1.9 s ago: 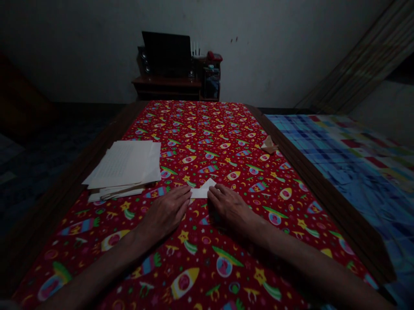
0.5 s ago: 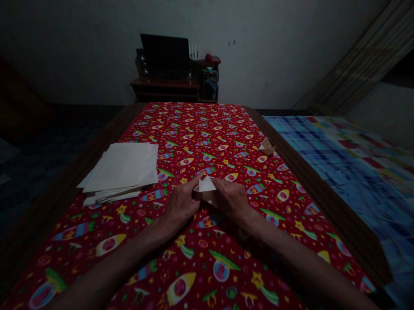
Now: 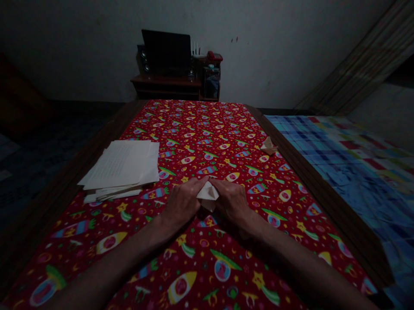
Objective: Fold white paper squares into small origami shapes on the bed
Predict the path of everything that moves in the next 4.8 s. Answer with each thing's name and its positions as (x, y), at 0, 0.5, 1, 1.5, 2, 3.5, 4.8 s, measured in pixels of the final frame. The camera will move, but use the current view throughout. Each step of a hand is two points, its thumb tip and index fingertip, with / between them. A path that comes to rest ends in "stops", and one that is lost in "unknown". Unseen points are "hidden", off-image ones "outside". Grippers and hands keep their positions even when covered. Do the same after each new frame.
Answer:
folded white origami paper: (208, 195) (209, 196) (210, 197) (208, 201) (210, 201) stops
left hand: (197, 193)/(208, 179) (198, 193)/(207, 186) (203, 198)/(210, 193) (200, 198)/(208, 195) (200, 203)/(209, 197) (208, 213)/(212, 198) (196, 205)/(209, 198)
right hand: (213, 195)/(209, 184) (218, 193)/(213, 183) (219, 194)/(214, 194) (214, 202)/(207, 200) (219, 204)/(212, 200) (218, 211)/(212, 204) (221, 208)/(213, 198)

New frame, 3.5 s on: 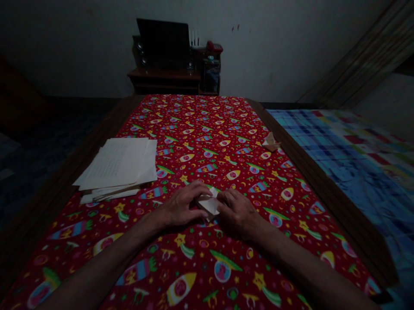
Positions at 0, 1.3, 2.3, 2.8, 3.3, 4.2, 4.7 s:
left hand: (207, 212)/(212, 197) (196, 204)/(209, 197) (188, 202)/(213, 190) (177, 211)/(203, 199) (186, 216)/(208, 208) (200, 207)/(207, 207) (201, 194)/(199, 199)
right hand: (218, 210)/(211, 203) (221, 207)/(213, 197) (222, 215)/(217, 202) (224, 215)/(214, 204) (217, 223)/(213, 218) (214, 214)/(210, 210) (217, 196)/(221, 203)

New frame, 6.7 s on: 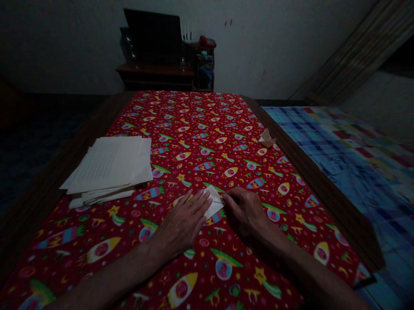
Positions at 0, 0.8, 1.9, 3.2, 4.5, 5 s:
left hand: (204, 216)/(213, 202) (203, 216)/(214, 200) (205, 219)/(218, 209) (196, 196)/(199, 196) (199, 197)/(193, 202) (198, 197)/(202, 183)
right hand: (226, 196)/(227, 203) (224, 204)/(225, 210) (225, 207)/(227, 213) (225, 209)/(216, 203) (222, 199)/(225, 204) (225, 198)/(227, 203)

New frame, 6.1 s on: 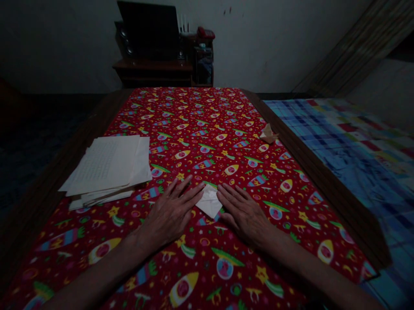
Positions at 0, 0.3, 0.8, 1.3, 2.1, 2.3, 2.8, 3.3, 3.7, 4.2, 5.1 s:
folded white origami paper: (210, 201) (210, 201) (210, 201) (208, 199) (207, 198) (207, 196) (204, 193) (205, 192) (204, 192) (206, 190) (206, 186)
left hand: (188, 209)/(205, 194) (197, 213)/(208, 197) (199, 205)/(209, 191) (197, 204)/(209, 192) (213, 187)/(214, 189) (213, 181)/(217, 178) (195, 203)/(205, 202) (193, 204)/(206, 205) (191, 207)/(202, 209) (199, 201)/(206, 195) (197, 185)/(192, 189)
right hand: (222, 215)/(216, 195) (222, 215)/(216, 196) (222, 209)/(216, 197) (223, 205)/(214, 198) (225, 204)/(225, 212) (220, 200)/(214, 200) (214, 198)/(208, 191) (214, 195)/(214, 193) (215, 196)/(213, 197) (215, 205)/(208, 199) (217, 190)/(220, 195)

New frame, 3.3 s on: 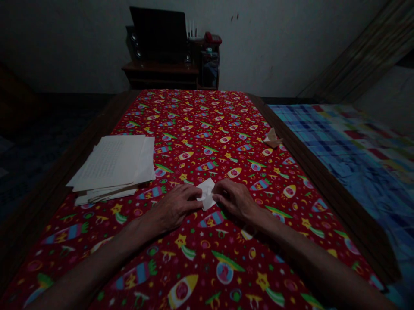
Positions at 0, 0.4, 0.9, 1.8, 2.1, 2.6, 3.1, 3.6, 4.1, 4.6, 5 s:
folded white origami paper: (207, 194) (207, 194) (208, 191) (208, 188) (209, 188) (210, 188) (210, 187) (209, 183) (208, 187) stops
left hand: (195, 205)/(208, 206) (193, 208)/(204, 210) (201, 202)/(208, 197) (200, 186)/(194, 190) (200, 185)/(197, 184) (206, 214)/(216, 194) (206, 210)/(217, 193) (207, 210)/(217, 193) (193, 200)/(201, 187) (208, 206)/(215, 192) (198, 199)/(206, 189)
right hand: (216, 197)/(216, 195) (217, 198)/(215, 199) (217, 207)/(210, 201) (220, 192)/(223, 198) (219, 193)/(222, 197) (219, 193)/(222, 197) (220, 192)/(222, 197) (220, 204)/(207, 190) (220, 213)/(214, 195) (220, 210)/(212, 195) (217, 201)/(214, 199)

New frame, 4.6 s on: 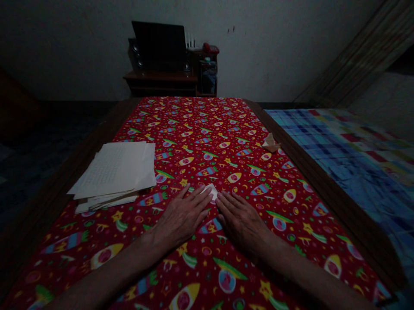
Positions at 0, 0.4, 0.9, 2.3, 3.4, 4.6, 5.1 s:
left hand: (209, 212)/(216, 198) (199, 204)/(207, 194) (192, 198)/(201, 186) (202, 196)/(208, 187) (205, 196)/(209, 187) (197, 198)/(205, 182) (198, 198)/(209, 190)
right hand: (220, 215)/(213, 200) (218, 206)/(215, 204) (214, 198)/(214, 196) (211, 199)/(211, 199) (210, 194)/(210, 193) (211, 198)/(210, 196) (215, 197)/(212, 195)

